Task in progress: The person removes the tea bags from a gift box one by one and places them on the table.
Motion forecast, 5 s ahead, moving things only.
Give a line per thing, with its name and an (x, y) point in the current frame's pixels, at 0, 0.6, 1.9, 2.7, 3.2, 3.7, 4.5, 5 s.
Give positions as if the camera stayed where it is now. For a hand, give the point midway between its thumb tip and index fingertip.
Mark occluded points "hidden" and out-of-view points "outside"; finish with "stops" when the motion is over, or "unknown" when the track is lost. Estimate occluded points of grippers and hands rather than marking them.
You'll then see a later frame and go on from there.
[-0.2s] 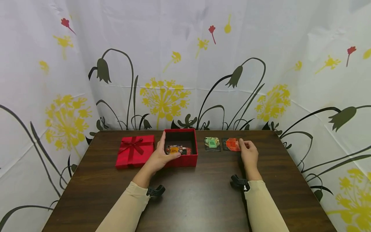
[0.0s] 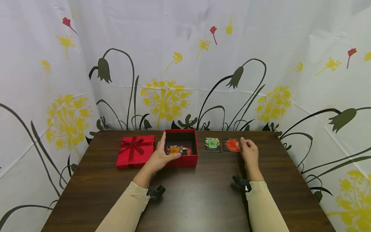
right hand: (233, 140) (221, 133) (170, 133) (168, 140) (168, 141) (168, 142) (167, 147) (167, 149)

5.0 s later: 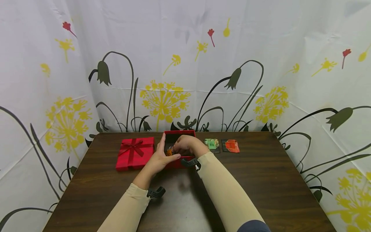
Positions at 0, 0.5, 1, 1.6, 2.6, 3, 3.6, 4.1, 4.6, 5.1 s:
yellow-orange tea bag: (170, 151) (170, 150) (171, 146) (173, 137) (190, 131) (209, 133) (240, 132) (253, 137) (252, 147) (253, 149)
right hand: (167, 151) (167, 147) (166, 140) (167, 135) (184, 131) (203, 132) (234, 133) (248, 137) (248, 146) (249, 148)

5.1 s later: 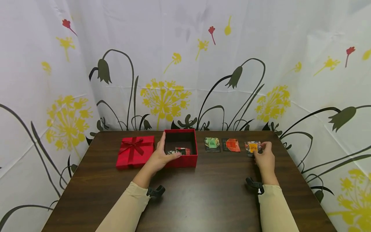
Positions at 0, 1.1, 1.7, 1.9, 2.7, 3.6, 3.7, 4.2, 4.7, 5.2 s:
right hand: (249, 147) (242, 146) (241, 146) (241, 146) (242, 142) (198, 130) (189, 130) (175, 136) (173, 139) (172, 146)

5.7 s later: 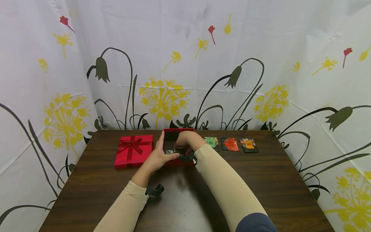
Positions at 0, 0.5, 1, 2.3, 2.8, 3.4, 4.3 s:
teal tea bag: (171, 152) (171, 152) (170, 150) (175, 144) (182, 135) (203, 138) (215, 159)
right hand: (169, 147) (168, 146) (170, 148) (172, 140) (181, 134) (200, 137) (213, 157)

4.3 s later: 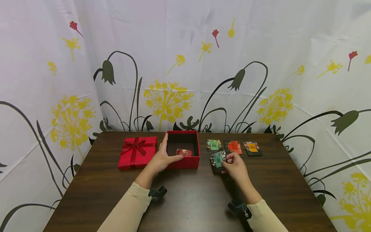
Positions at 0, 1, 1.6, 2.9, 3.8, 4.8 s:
right hand: (216, 160) (212, 165) (210, 165) (212, 163) (201, 149) (174, 143)

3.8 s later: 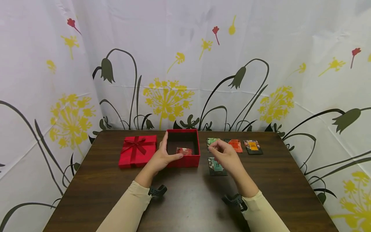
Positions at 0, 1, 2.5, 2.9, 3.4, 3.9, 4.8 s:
dark red tea bag: (184, 151) (184, 151) (180, 151) (178, 150) (179, 147) (179, 143) (180, 137)
right hand: (202, 148) (174, 142) (174, 151) (174, 152) (174, 150) (173, 142) (173, 136)

